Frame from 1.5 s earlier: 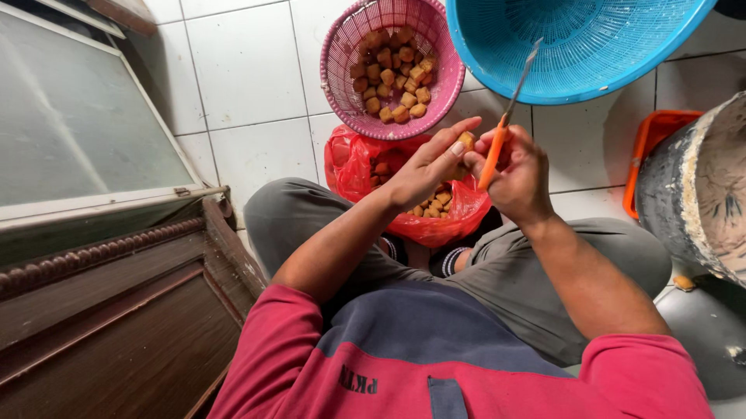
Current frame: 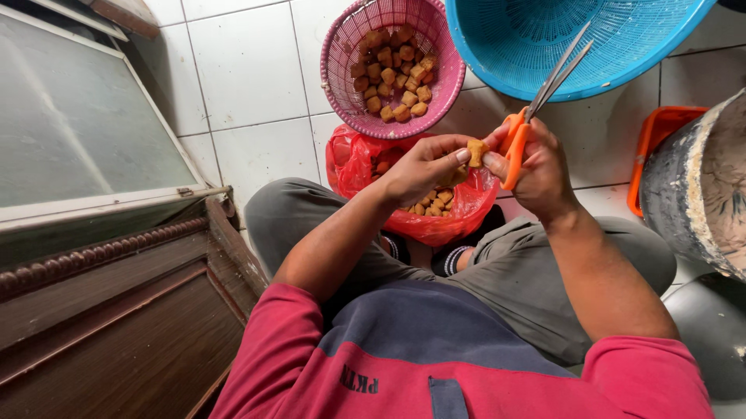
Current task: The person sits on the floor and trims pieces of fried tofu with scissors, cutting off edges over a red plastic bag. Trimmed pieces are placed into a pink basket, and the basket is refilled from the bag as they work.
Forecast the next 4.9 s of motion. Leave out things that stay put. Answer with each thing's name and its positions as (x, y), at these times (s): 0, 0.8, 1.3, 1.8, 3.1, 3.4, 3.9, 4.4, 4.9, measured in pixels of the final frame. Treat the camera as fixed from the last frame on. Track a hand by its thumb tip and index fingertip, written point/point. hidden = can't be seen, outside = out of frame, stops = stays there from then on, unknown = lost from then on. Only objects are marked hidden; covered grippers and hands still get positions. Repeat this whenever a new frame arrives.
orange-handled scissors: (528, 114) (462, 169) (465, 166) (480, 135) (462, 169) (466, 165) (476, 146) (504, 123) (504, 132)
fried tofu piece: (476, 152) (414, 84) (430, 105) (397, 52) hidden hidden hidden hidden hidden
fried tofu piece: hidden hidden hidden hidden (421, 87) (440, 120) (371, 79) hidden hidden
handful of fried tofu pieces: (457, 175) (411, 123) (428, 138) (390, 88) (413, 123) (426, 148) (369, 92) (438, 122) (449, 145)
left hand: (465, 151)/(484, 151) (402, 90)/(421, 81) (423, 107)/(440, 98) (384, 63)/(385, 41) (406, 92)/(411, 75) (431, 121)/(434, 106) (346, 46)/(372, 50) (427, 135)/(440, 92) (449, 138)/(451, 132)
right hand: (487, 158)/(496, 139) (478, 202)/(469, 206) (480, 199)/(468, 203) (475, 174)/(475, 181) (475, 203)/(465, 205) (477, 200)/(465, 202) (472, 182)/(472, 187) (473, 174)/(478, 162) (471, 170)/(482, 162)

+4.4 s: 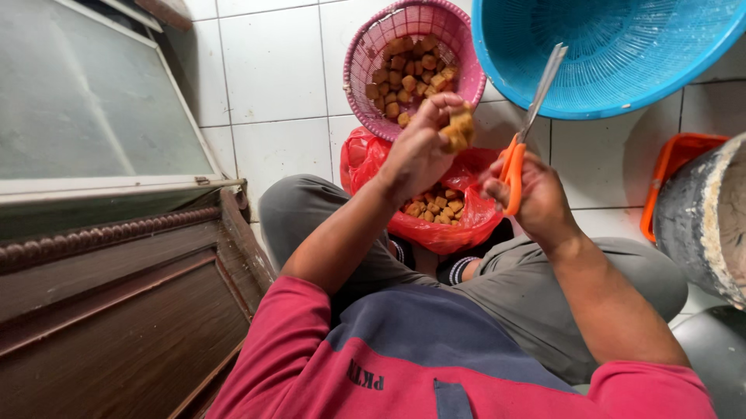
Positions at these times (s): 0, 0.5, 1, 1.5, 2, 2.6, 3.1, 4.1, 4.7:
orange-handled scissors: (522, 136) (522, 145) (549, 139) (476, 177) (473, 178) (480, 172) (487, 164) (473, 179) (479, 171)
fried tofu piece: hidden (470, 180) (491, 149) (434, 92) (434, 93) (452, 112) (438, 80) (436, 92) (461, 125)
handful of fried tofu pieces: (457, 130) (465, 155) (475, 176) (432, 120) (431, 121) (448, 141) (428, 109) (425, 121) (455, 147)
left hand: (445, 142)/(461, 101) (467, 148)/(468, 141) (485, 149)/(501, 142) (424, 90)/(447, 92) (422, 92)/(446, 93) (442, 109)/(459, 108) (422, 85)/(435, 67) (422, 93)/(433, 77) (450, 125)/(462, 111)
right hand: (487, 185)/(493, 173) (486, 180)/(498, 173) (500, 163)/(517, 156) (490, 209)/(478, 213) (486, 209)/(476, 216) (483, 204)/(482, 210) (487, 199)/(482, 203) (482, 211)/(475, 217) (483, 206)/(479, 213)

